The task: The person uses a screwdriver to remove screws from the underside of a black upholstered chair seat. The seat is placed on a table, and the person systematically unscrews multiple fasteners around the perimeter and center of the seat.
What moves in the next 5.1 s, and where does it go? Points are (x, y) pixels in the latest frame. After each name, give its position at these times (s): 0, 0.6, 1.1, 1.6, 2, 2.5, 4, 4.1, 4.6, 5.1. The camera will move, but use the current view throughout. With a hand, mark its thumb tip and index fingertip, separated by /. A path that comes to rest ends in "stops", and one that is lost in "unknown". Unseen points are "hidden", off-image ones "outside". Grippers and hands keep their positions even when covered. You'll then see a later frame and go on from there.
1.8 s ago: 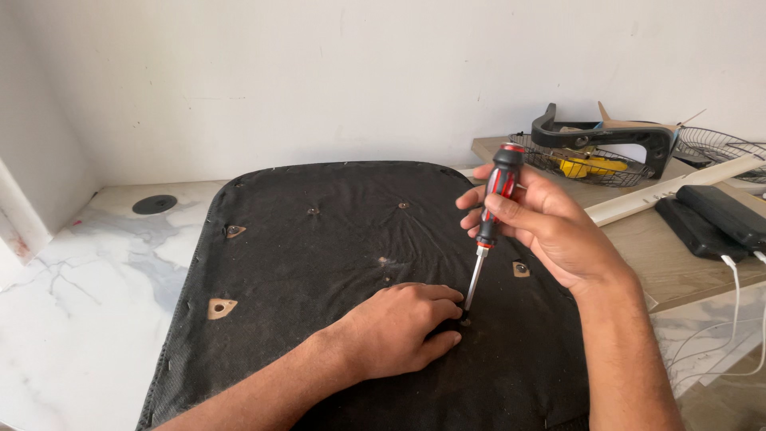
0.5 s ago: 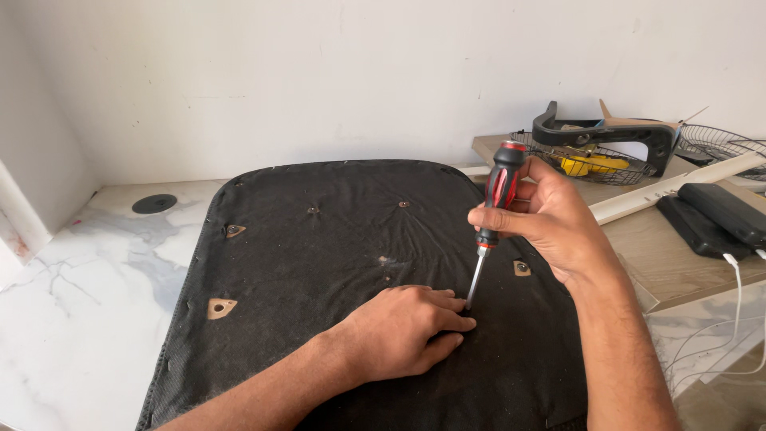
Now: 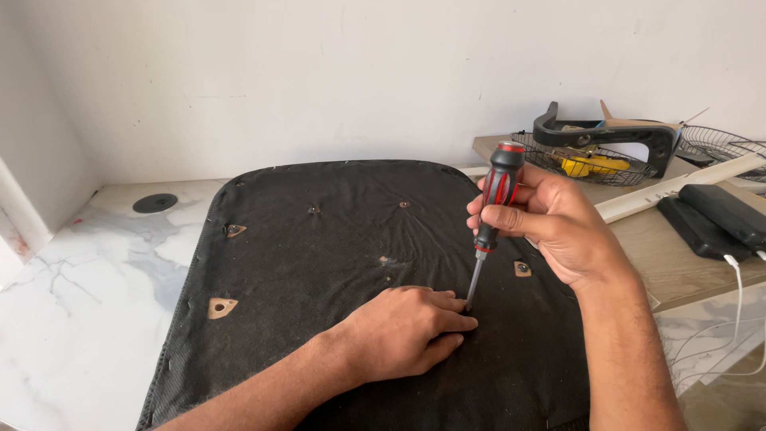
red and black screwdriver: (492, 210) (493, 208) (497, 209) (482, 210) (487, 209) (483, 206) (481, 212) (480, 209) (509, 208) (551, 223)
left hand: (459, 344)/(469, 326) (457, 345)/(468, 327) (455, 346)/(466, 328) (460, 346)/(469, 329) (458, 348)/(467, 330) (458, 347)/(466, 327) (447, 284)/(448, 278) (451, 283)/(449, 280) (494, 252)/(490, 262) (531, 259)/(523, 264)
right hand: (485, 212)/(483, 186) (491, 204)/(476, 180) (478, 212)/(494, 177) (480, 219)/(473, 186) (489, 207)/(478, 173) (486, 216)/(473, 182) (487, 207)/(472, 196) (486, 202)/(471, 193) (515, 203)/(503, 200) (563, 216)/(550, 209)

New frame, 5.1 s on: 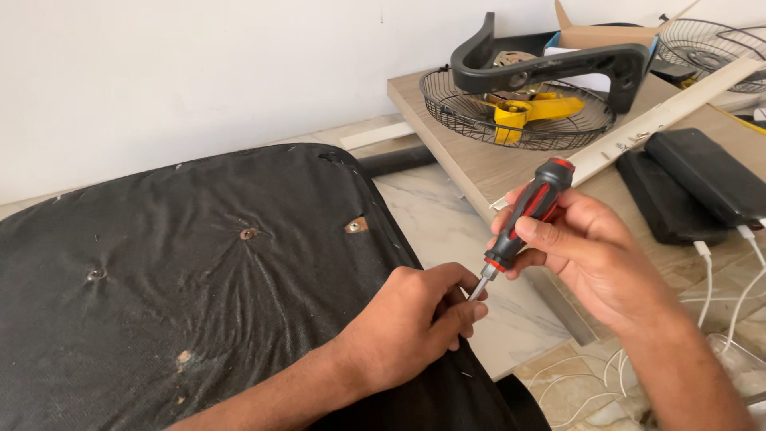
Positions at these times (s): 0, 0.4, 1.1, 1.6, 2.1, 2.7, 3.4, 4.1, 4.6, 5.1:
red and black screwdriver: (513, 236) (556, 276) (574, 342) outside outside (552, 424) (526, 392) (523, 393) (522, 383) (524, 379)
left hand: (482, 308)/(474, 309) (433, 375)/(438, 352) outside outside outside outside outside outside outside outside
right hand: (532, 221)/(514, 204) (529, 253)/(511, 228) (525, 345)/(537, 321) outside (429, 429)/(452, 429) outside/(547, 401) (475, 392)/(526, 385) (465, 403)/(519, 391) stops

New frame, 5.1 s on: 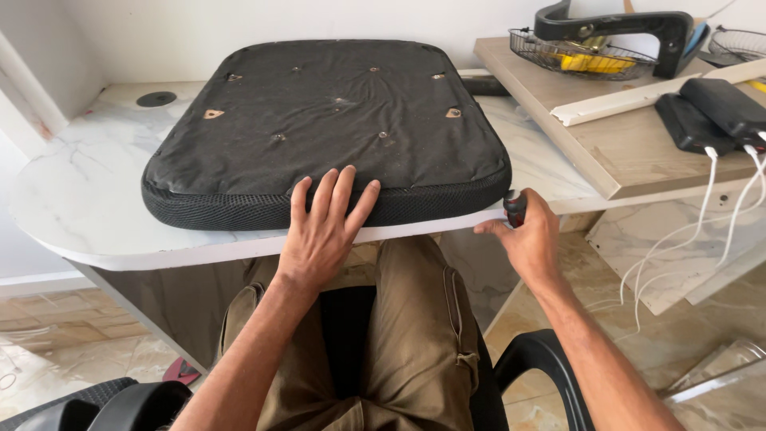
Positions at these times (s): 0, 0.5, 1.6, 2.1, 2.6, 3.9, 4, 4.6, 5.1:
red and black screwdriver: (515, 210) (509, 208) (514, 262) (527, 259) (527, 249) (504, 108) (499, 99) (555, 79) (636, 83)
left hand: (341, 219)/(373, 180) (336, 227)/(374, 181) (407, 242)/(409, 200) (444, 324)/(456, 318) (512, 231)/(501, 242) (508, 98)/(498, 112) (509, 86)/(499, 105) (591, 48)/(549, 65) (670, 38)/(638, 66)
right hand: (474, 224)/(512, 214) (475, 221)/(510, 208) (515, 208)/(518, 222) (535, 208)/(538, 232) (517, 235)/(520, 252) (505, 95)/(501, 111) (505, 88)/(500, 105) (559, 77)/(557, 94) (654, 89)/(639, 93)

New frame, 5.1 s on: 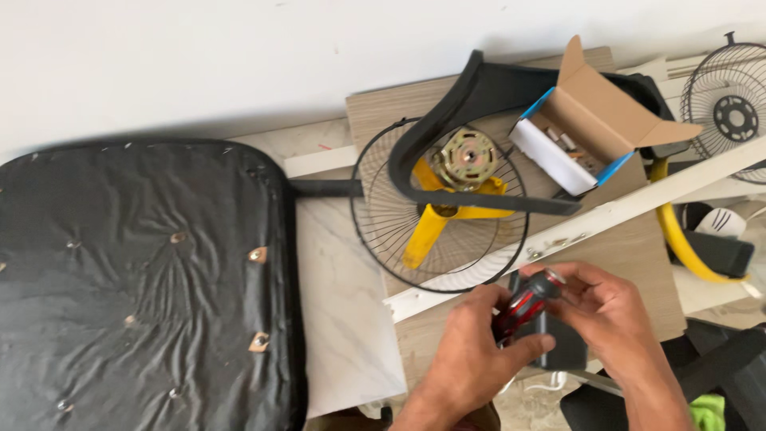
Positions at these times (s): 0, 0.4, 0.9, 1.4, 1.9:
red and black screwdriver: (512, 317) (540, 265) (551, 277) (529, 266) (505, 305)
flat black plastic chair part: (656, 110) (656, 110) (602, 109) (625, 118) (689, 249)
left hand: (541, 326)/(513, 310) (575, 269)/(549, 270) (587, 285)/(560, 282) (562, 260)/(544, 268) (528, 296)/(518, 313)
right hand: (551, 291)/(542, 274) (612, 178)/(621, 171) (614, 175)/(628, 161) (630, 168)/(646, 159) (693, 297)/(685, 291)

